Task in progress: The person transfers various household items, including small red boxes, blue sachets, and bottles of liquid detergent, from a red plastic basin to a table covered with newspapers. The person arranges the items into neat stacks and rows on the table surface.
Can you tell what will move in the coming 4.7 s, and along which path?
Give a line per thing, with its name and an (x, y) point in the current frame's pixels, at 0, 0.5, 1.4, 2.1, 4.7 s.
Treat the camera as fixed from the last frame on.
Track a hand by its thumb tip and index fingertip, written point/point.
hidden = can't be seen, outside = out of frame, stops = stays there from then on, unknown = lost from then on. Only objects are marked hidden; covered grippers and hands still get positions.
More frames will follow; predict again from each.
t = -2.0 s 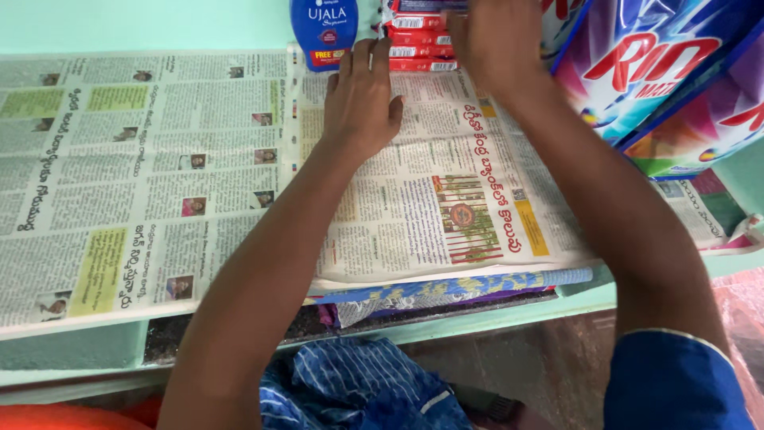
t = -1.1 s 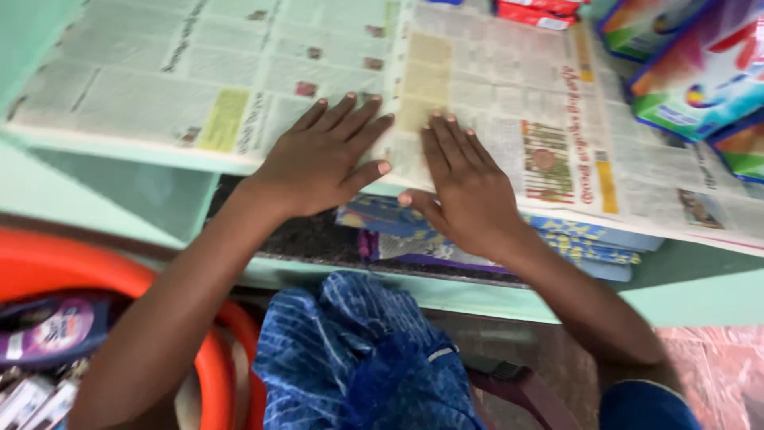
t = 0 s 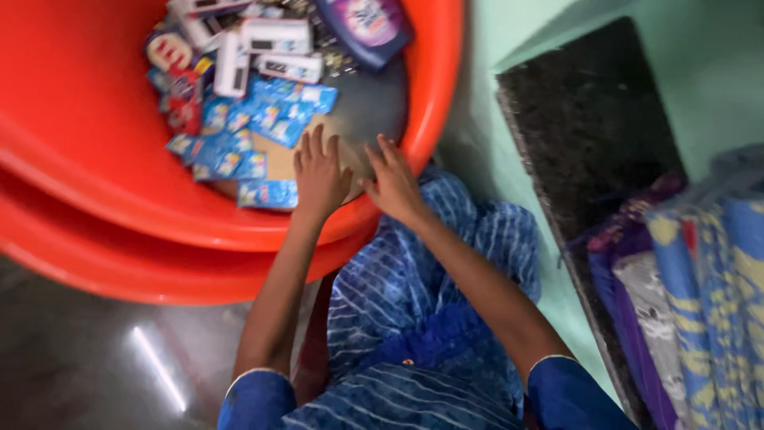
red Surf Excel soap bar: (289, 68) (289, 68) (301, 50) (309, 38) outside
left hand: (349, 171)/(333, 135) (291, 83)/(288, 49) (304, 82)/(296, 47) (316, 77)/(314, 30) outside
right hand: (362, 180)/(369, 146) (335, 166)/(331, 126) (329, 165)/(326, 123) (330, 165)/(330, 125) outside

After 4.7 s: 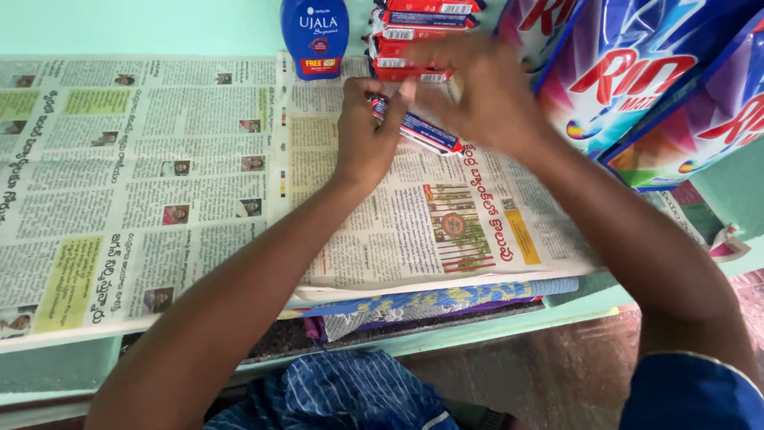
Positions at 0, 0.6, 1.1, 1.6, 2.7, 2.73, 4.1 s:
red Surf Excel soap bar: (417, 128) (418, 63) hidden hidden hidden hidden hidden
stack of red soap bars: (418, 33) (418, 33) (418, 33) (418, 33) (411, 44) (411, 44) (405, 47)
left hand: (408, 89)/(383, 90) (396, 81)/(368, 49) (407, 88)/(373, 55) (407, 99)/(370, 59) (398, 86)/(372, 45) (398, 86)/(375, 47) (380, 71)/(359, 36)
right hand: (425, 86)/(419, 51) (447, 83)/(438, 53) unknown

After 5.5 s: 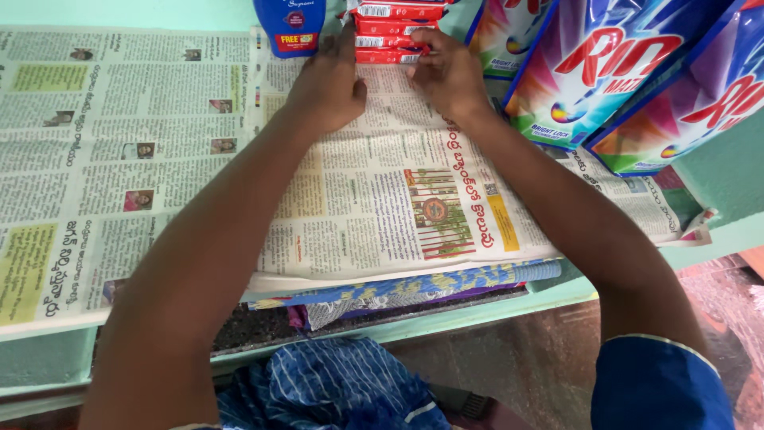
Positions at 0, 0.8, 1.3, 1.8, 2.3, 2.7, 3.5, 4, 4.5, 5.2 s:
stack of red soap bars: (392, 29) (391, 29) (394, 34) (398, 46) stops
left hand: (359, 84)/(346, 19) (366, 86)/(369, 59) (370, 90)/(369, 56) (363, 90)/(362, 45) (383, 102)/(368, 65) (368, 149)/(344, 100) (208, 361)/(155, 303) outside outside outside
right hand: (412, 68)/(416, 35) (412, 84)/(408, 48) (413, 89)/(401, 58) (406, 94)/(401, 66) (400, 93)/(395, 75) (391, 99)/(393, 73) (237, 308)/(243, 235) outside outside outside

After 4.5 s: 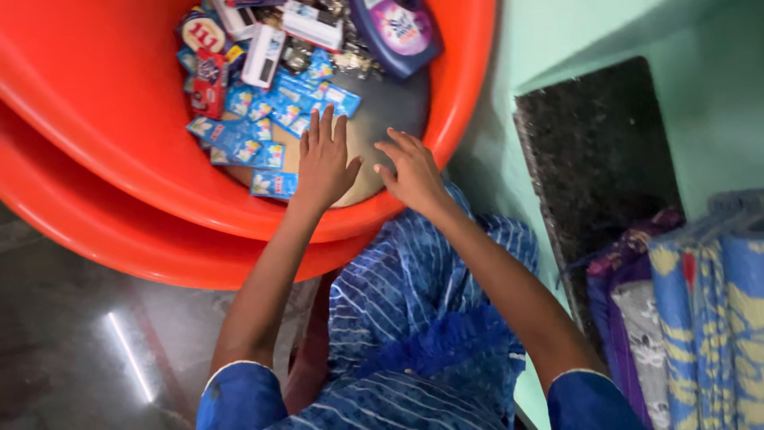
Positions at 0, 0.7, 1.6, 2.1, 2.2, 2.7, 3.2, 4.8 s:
red Surf Excel soap bar: (263, 55) (274, 54) (278, 63) (300, 91) (310, 104) (494, 138) outside outside
red Surf Excel soap bar: (313, 25) (313, 25) (328, 80) (349, 120) (365, 139) (539, 274) outside outside
left hand: (359, 161)/(341, 114) (308, 96)/(282, 65) (279, 87)/(270, 77) (294, 111)/(288, 106) (296, 111)/(287, 111) (496, 143)/(496, 125) outside outside
right hand: (379, 169)/(380, 144) (336, 84)/(332, 48) (335, 111)/(351, 87) (360, 145)/(367, 118) (371, 156)/(379, 139) (523, 285)/(521, 234) outside outside

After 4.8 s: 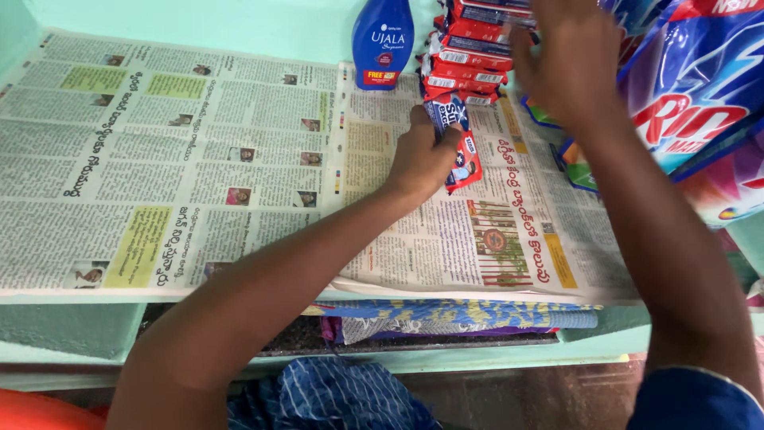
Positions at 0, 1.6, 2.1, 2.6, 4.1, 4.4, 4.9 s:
left hand: (455, 126)/(433, 124) (450, 96)/(446, 105) (453, 96)/(447, 103) (464, 153)/(451, 120) outside outside outside

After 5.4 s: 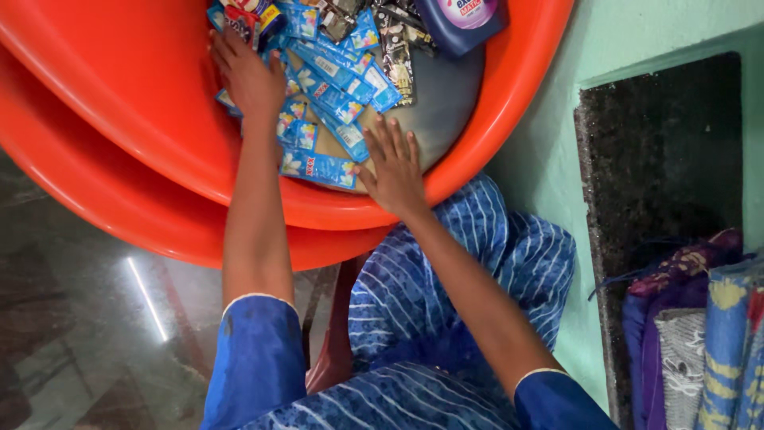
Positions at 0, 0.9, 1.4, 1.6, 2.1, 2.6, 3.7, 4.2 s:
red Surf Excel soap bar: (239, 26) (367, 140) (364, 114) (360, 109) (376, 121) (400, 166) (397, 116) (402, 145)
purple 111 soap pack: (253, 7) (253, 7) (233, 3) (233, 8) (369, 111) (406, 122) (393, 105) (396, 106)
left hand: (275, 53)/(222, 25) (404, 128)/(378, 107) (274, 7)/(209, 7) (273, 27)/(207, 15) (384, 147)/(332, 103) (398, 161)/(389, 130) outside (314, 44)/(318, 1)
right hand: (354, 167)/(367, 128) (383, 157)/(399, 147) (384, 150)/(399, 144) (385, 151)/(399, 143) (390, 153)/(413, 133) (424, 153)/(414, 145) (413, 141)/(413, 130) (415, 142)/(415, 130)

